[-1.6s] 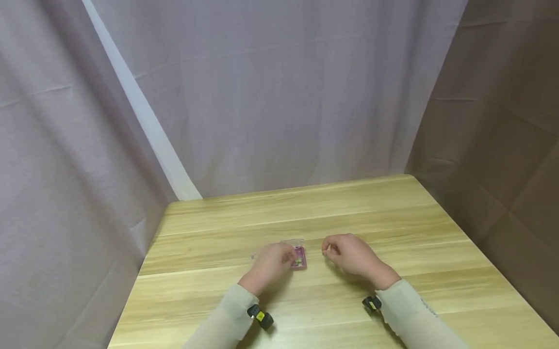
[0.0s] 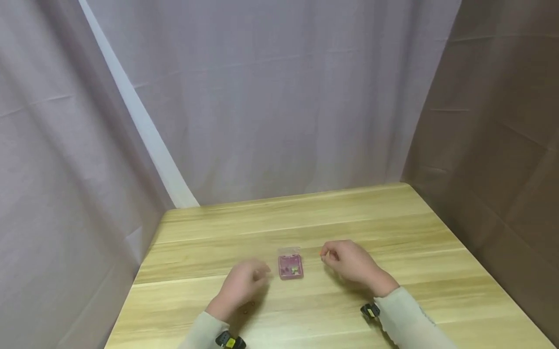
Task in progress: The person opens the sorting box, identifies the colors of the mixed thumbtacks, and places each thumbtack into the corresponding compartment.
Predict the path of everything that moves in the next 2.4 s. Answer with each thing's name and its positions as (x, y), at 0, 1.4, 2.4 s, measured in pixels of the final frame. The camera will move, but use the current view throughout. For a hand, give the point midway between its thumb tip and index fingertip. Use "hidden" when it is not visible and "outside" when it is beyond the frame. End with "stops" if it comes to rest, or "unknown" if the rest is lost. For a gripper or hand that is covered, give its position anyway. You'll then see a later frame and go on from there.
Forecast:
left hand: (278, 274) (268, 297) (262, 301)

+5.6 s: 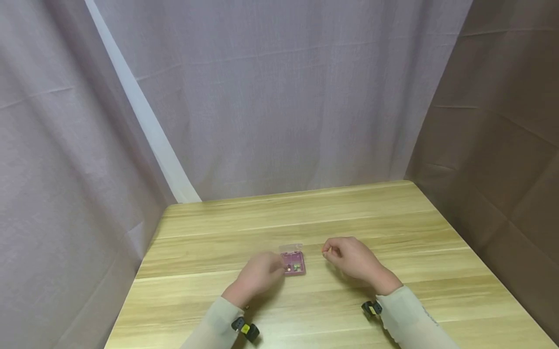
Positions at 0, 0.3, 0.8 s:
left hand: (292, 270) (277, 273) (262, 298)

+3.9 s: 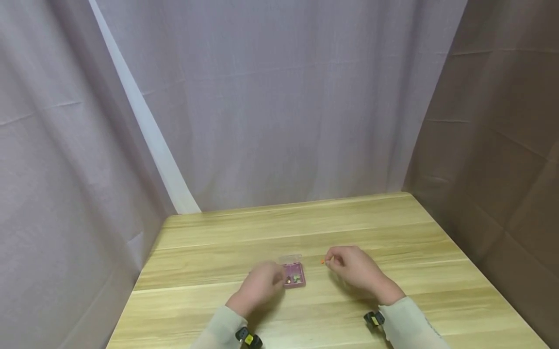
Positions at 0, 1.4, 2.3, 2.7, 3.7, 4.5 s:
orange thumbtack: (324, 261) (324, 261) (322, 261) (309, 261) (299, 266) hidden
left hand: (293, 281) (274, 284) (271, 287) (270, 285) (267, 285) (266, 286)
right hand: (335, 261) (339, 259) (330, 260) (319, 259) (311, 266) (329, 251)

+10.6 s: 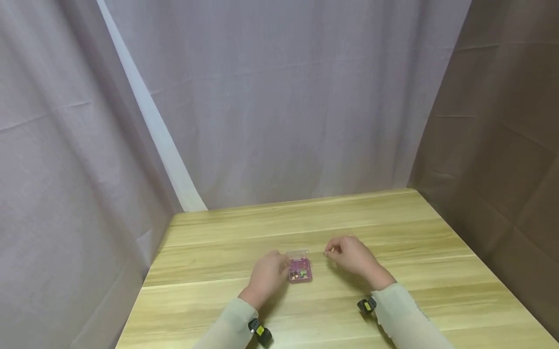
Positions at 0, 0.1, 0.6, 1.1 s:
left hand: (299, 267) (299, 267) (296, 265) (267, 262)

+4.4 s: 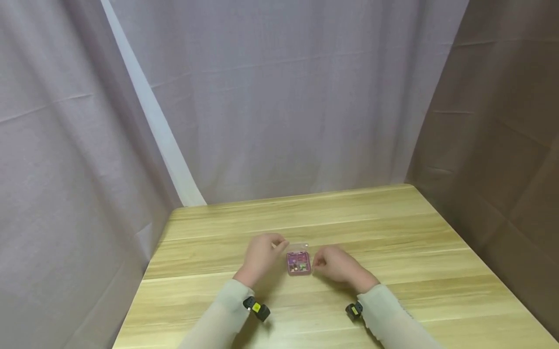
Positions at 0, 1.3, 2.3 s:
left hand: (297, 243) (300, 262) (300, 266)

